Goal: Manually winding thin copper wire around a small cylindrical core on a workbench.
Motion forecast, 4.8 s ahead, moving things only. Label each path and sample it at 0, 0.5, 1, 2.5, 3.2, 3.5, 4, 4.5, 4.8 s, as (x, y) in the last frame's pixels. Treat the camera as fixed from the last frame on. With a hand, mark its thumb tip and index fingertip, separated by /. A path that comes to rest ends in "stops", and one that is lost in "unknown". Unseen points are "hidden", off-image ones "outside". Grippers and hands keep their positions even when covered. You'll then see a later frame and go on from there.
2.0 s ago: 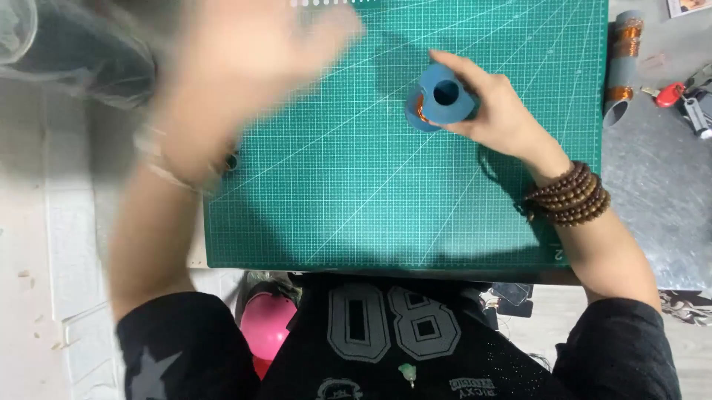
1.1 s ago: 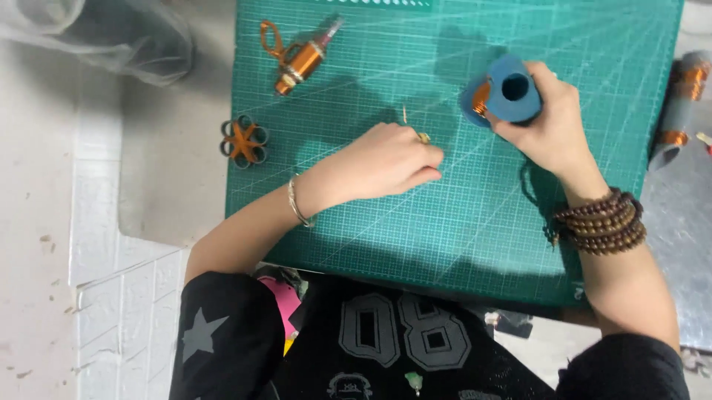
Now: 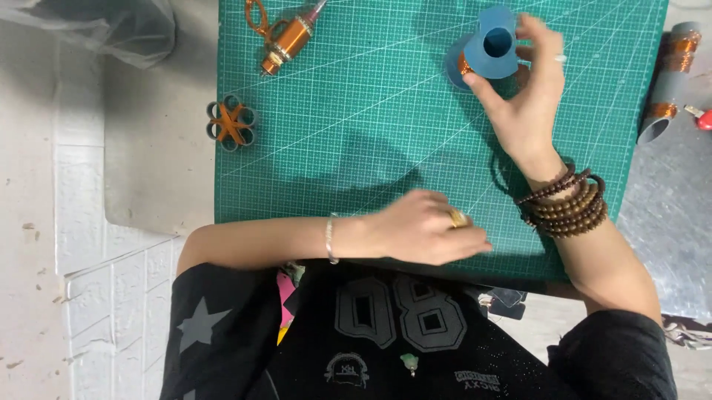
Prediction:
blue spool of copper wire: (485, 51) (491, 62) stops
copper-wound cylindrical core: (291, 39) (302, 28) (327, 48) (416, 122) (413, 116) (415, 119) stops
left hand: (486, 249)/(460, 245) (319, 43)/outside (339, 44)/(333, 25) (413, 132)/(426, 103) (434, 151)/(428, 141) (429, 143)/(420, 140) (406, 133)/(407, 100) (403, 136)/(407, 107) (404, 135)/(408, 107)
right hand: (468, 73)/(503, 35) (519, 93)/(514, 60) (464, 158)/(454, 147) (441, 157)/(452, 141) (434, 158)/(451, 163) (439, 155)/(438, 152) (453, 141)/(450, 141) (455, 139)/(456, 140) (451, 138)/(453, 136)

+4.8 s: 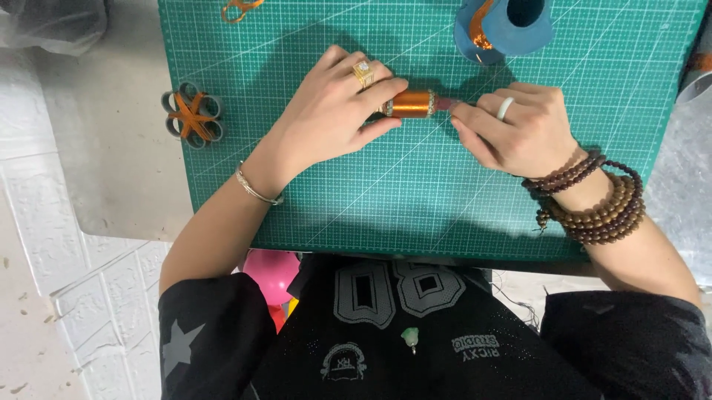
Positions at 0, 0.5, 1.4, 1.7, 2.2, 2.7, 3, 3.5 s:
left hand: (399, 119)/(402, 86) (399, 119)/(404, 85) (431, 122)/(425, 118) (407, 95)/(398, 93) (408, 135)/(395, 82) (400, 125)/(397, 91) (402, 128)/(397, 91) (385, 128)/(378, 97)
right hand: (456, 122)/(458, 116) (454, 114)/(451, 111) (441, 132)/(440, 124) (462, 113)/(459, 111) (461, 113)/(456, 109) (445, 114)/(446, 104) (445, 109)/(448, 108) (446, 112)/(454, 110)

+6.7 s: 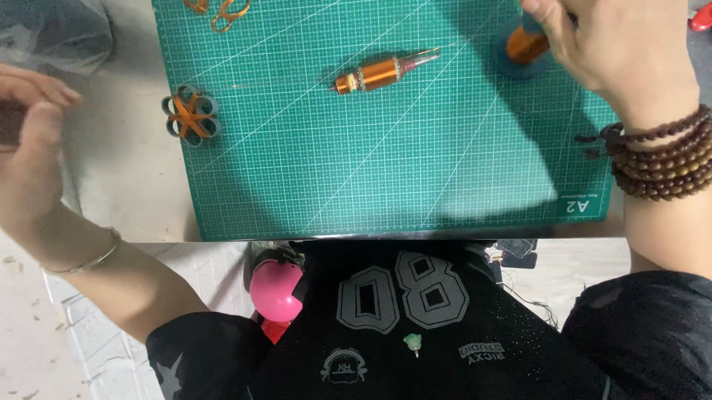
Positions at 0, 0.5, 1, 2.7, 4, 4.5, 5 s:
copper-wound cylindrical core: (379, 73) (379, 73) (379, 73) (367, 81) (346, 60) (347, 75) (349, 82)
left hand: (50, 100)/(51, 113) outside/(10, 132) outside/(13, 132) (345, 96)/(337, 72) (350, 86)/(332, 31) (363, 98)/(343, 59) (364, 100)/(348, 64)

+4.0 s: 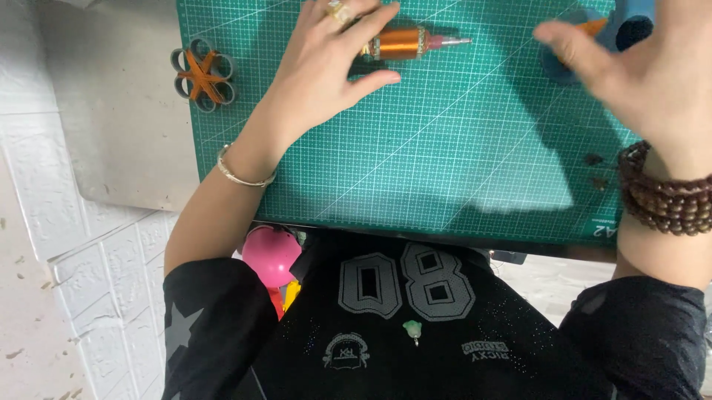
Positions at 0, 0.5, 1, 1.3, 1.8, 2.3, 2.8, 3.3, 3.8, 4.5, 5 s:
copper-wound cylindrical core: (399, 43) (399, 62) (397, 69) (396, 71) (396, 69) (396, 71) (396, 70) (399, 73) stops
left hand: (397, 73)/(390, 6) (410, 91)/(398, 42) (411, 93)/(402, 49) (410, 93)/(401, 52) (412, 93)/(400, 53) (410, 94)/(399, 55) (410, 91)/(398, 54) (412, 91)/(399, 59) (416, 85)/(405, 56) (415, 90)/(400, 59) (414, 89)/(406, 49)

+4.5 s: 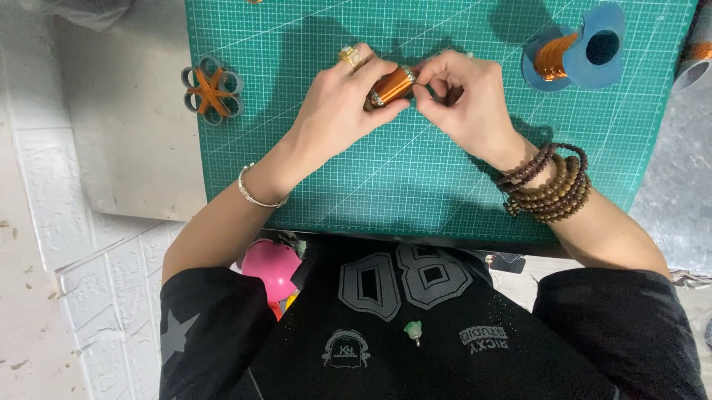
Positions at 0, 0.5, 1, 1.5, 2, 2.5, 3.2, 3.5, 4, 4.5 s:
left hand: (406, 102)/(391, 75) (406, 102)/(396, 66) (409, 95)/(406, 75) (411, 96)/(405, 81) (411, 96)/(402, 76) (410, 94)/(400, 79) (409, 93)/(410, 77) stops
right hand: (415, 87)/(419, 88) (420, 90)/(425, 89) (417, 83)/(421, 85) (421, 84)/(423, 82) (422, 88)/(424, 82) (418, 84)/(421, 86) (422, 85)/(423, 83) (419, 83)/(420, 84) (420, 85)/(425, 85) (427, 82)/(431, 81)

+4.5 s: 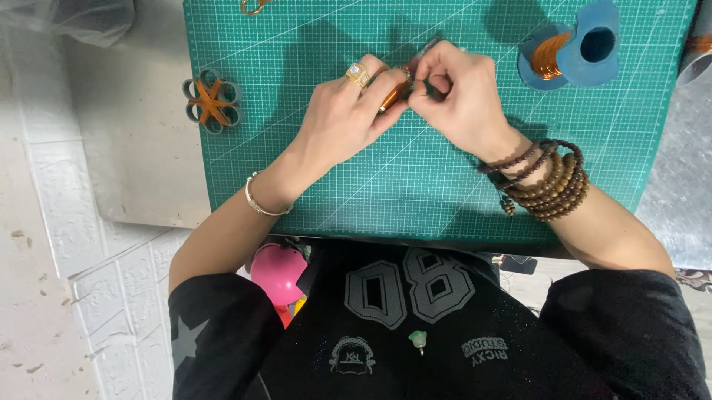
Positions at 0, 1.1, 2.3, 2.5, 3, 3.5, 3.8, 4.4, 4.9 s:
copper-wound cylindrical core: (393, 92) (388, 91) (393, 90) (399, 88) (415, 72) stops
left hand: (408, 96)/(399, 78) (403, 98)/(395, 77) (406, 105)/(403, 74) (408, 93)/(409, 78) (426, 78)/(425, 59) (424, 81)/(422, 58) (426, 82)/(425, 56) (426, 78)/(425, 57) (428, 77)/(426, 55)
right hand: (421, 85)/(424, 83) (411, 81)/(411, 75) (418, 85)/(423, 88) (420, 85)/(428, 83) (436, 72)/(441, 70) (435, 62)/(441, 53) (446, 52)/(447, 54) (443, 68)/(446, 68) (452, 61)/(447, 61)

